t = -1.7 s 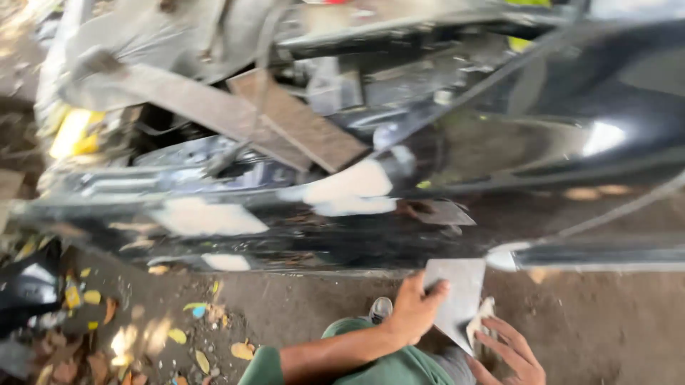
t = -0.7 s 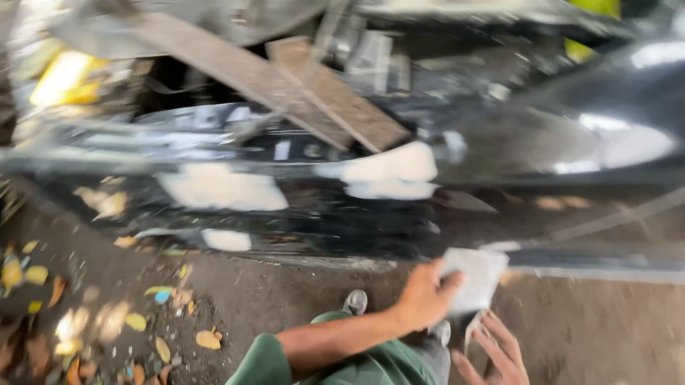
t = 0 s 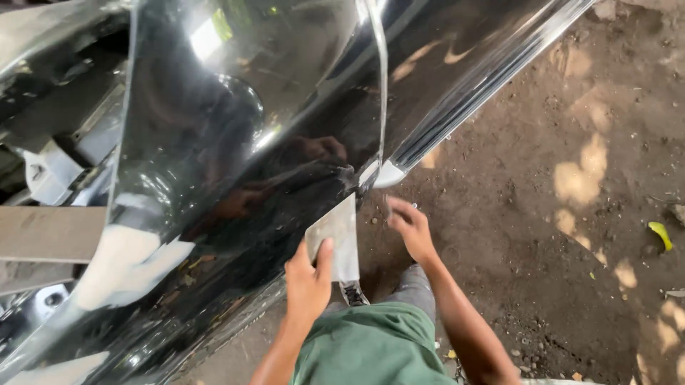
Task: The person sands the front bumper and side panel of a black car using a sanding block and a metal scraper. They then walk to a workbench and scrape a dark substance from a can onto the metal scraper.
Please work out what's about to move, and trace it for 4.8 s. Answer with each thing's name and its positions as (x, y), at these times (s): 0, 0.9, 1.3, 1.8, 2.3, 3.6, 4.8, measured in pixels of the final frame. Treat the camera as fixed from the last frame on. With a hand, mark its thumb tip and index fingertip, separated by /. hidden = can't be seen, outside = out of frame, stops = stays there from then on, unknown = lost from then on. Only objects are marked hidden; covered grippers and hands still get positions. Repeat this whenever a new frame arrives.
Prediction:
large metal scraper plate: (335, 238) (313, 265) (322, 258) (348, 241) (515, 182) outside outside
small stained metal scraper: (387, 210) (373, 176) (380, 190) (402, 224) (571, 208) outside outside
left hand: (328, 241)/(320, 229) (307, 264)/(303, 262) (314, 256)/(310, 252) (344, 239)/(331, 232) (509, 171)/(507, 168) outside outside
right hand: (389, 218)/(387, 200) (371, 182)/(374, 168) (370, 201)/(373, 189) (397, 241)/(395, 224) (554, 240)/(560, 211) outside outside

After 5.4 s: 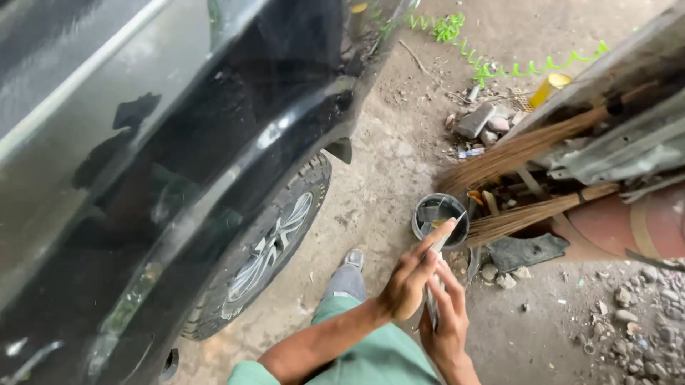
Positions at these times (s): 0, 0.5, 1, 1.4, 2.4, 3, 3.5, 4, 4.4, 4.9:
large metal scraper plate: (439, 246) (437, 178) (451, 180) (389, 229) (309, 285) (367, 291) (400, 268) (382, 264) (386, 260) (391, 243)
small stained metal scraper: (431, 299) (472, 177) (488, 182) (423, 231) (330, 288) (401, 294) (433, 270) (412, 266) (414, 259) (422, 245)
left hand: (432, 260)/(448, 231) (364, 181)/(354, 153) (317, 162)/(327, 136) (296, 195)/(303, 171) (301, 289)/(292, 267) (319, 180)/(311, 164) (322, 164)/(318, 160) (317, 162)/(317, 165) (317, 160)/(314, 156) (317, 153)/(315, 146)
right hand: (429, 298)/(431, 276) (457, 186)/(457, 174) (471, 188)/(472, 174) (405, 239)/(409, 221) (315, 297)/(318, 273) (382, 303)/(387, 286) (416, 277)/(421, 262) (397, 272)/(400, 259) (397, 267)/(401, 255) (406, 250)/(408, 238)

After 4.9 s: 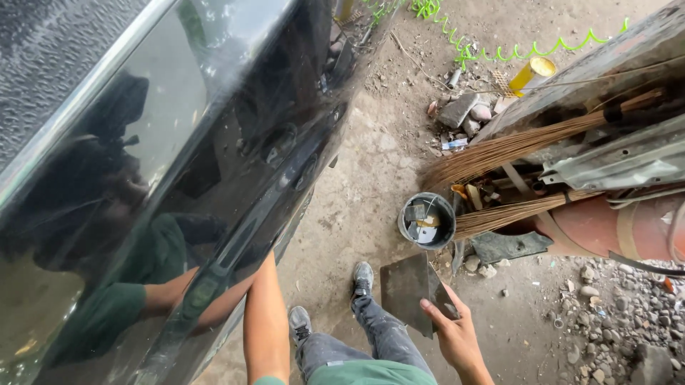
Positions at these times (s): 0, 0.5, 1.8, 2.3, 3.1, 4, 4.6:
large metal scraper plate: (406, 292) (380, 292) (424, 219) (444, 219) (442, 93) outside outside
small stained metal scraper: (441, 295) (416, 295) (455, 219) (477, 218) (460, 86) outside outside
left hand: (313, 186)/(309, 173) (303, 187)/(301, 180) (294, 202)/(308, 175) (330, 207)/(327, 179) (421, 65)/(441, 60) outside outside
right hand: (424, 303)/(424, 284) (400, 304)/(402, 283) (441, 232)/(438, 210) (461, 227)/(457, 206) (464, 112)/(460, 73) outside outside

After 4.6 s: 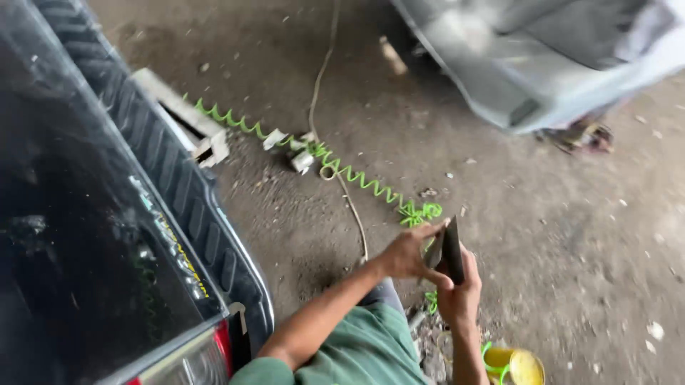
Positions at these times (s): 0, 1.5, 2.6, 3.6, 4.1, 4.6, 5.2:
large metal scraper plate: (446, 252) outside outside outside outside outside outside
small stained metal scraper: (455, 252) outside outside outside outside outside outside
left hand: (445, 289)/(440, 220) outside outside outside outside outside outside
right hand: (442, 272)/(447, 255) outside outside outside outside outside outside

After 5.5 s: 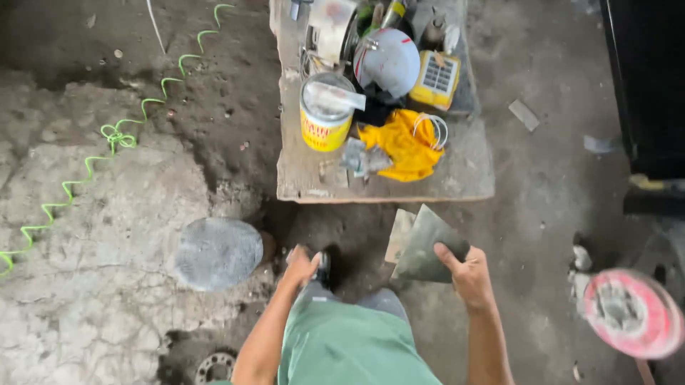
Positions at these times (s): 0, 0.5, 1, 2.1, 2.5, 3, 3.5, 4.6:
large metal scraper plate: (429, 248) (435, 186) (404, 186) (374, 174) (415, 219) (386, 211) (380, 199) (318, 146)
small stained metal scraper: (400, 236) (407, 176) (429, 145) (396, 176) (441, 207) (427, 172) (414, 134) (377, 138)
left hand: (318, 258)/(305, 248) (387, 240)/(385, 248) (383, 209)/(378, 202) (390, 211)/(382, 204) (344, 212)/(344, 202) (376, 202)/(381, 188) (369, 181)/(364, 167) (288, 137)/(292, 140)
right hand: (438, 252)/(434, 253) (443, 186)/(442, 182) (432, 144)/(442, 112) (399, 177)/(390, 154) (441, 202)/(421, 187) (429, 173)/(424, 158) (416, 135)/(419, 121) (387, 150)/(390, 137)

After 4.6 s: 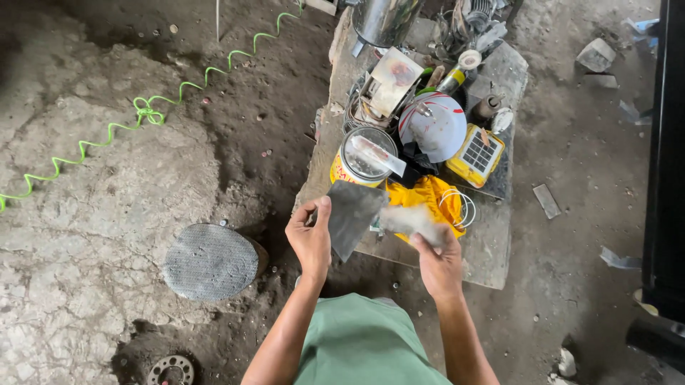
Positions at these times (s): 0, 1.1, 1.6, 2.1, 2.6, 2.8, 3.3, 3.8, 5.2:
large metal scraper plate: (351, 216) (340, 258) (356, 291) (358, 299) (359, 277) (346, 259) (349, 220) hidden (343, 162)
small stained metal scraper: (413, 224) (412, 181) hidden hidden hidden hidden hidden (439, 233) (403, 130)
white hardener tube: (378, 155) (380, 150) (358, 212) (362, 207) stops
round metal can lid: (369, 154) (369, 154) (369, 154) (369, 154) (373, 149) (410, 161) (428, 223) stops
left hand: (324, 200)/(326, 202) (307, 250)/(308, 247) (318, 277)/(333, 287) (333, 271)/(341, 277) (336, 251)/(331, 247) (327, 246)/(333, 250) (334, 219)/(332, 218) (340, 277)/(324, 269) (344, 164)/(344, 168)
right hand: (420, 240)/(427, 229) (391, 156)/(396, 152) (359, 235)/(366, 218) (396, 138)/(396, 136) (386, 134)/(389, 132) (420, 150)/(423, 148) (423, 234)/(426, 232) (440, 235)/(432, 224) (404, 135)/(397, 128)

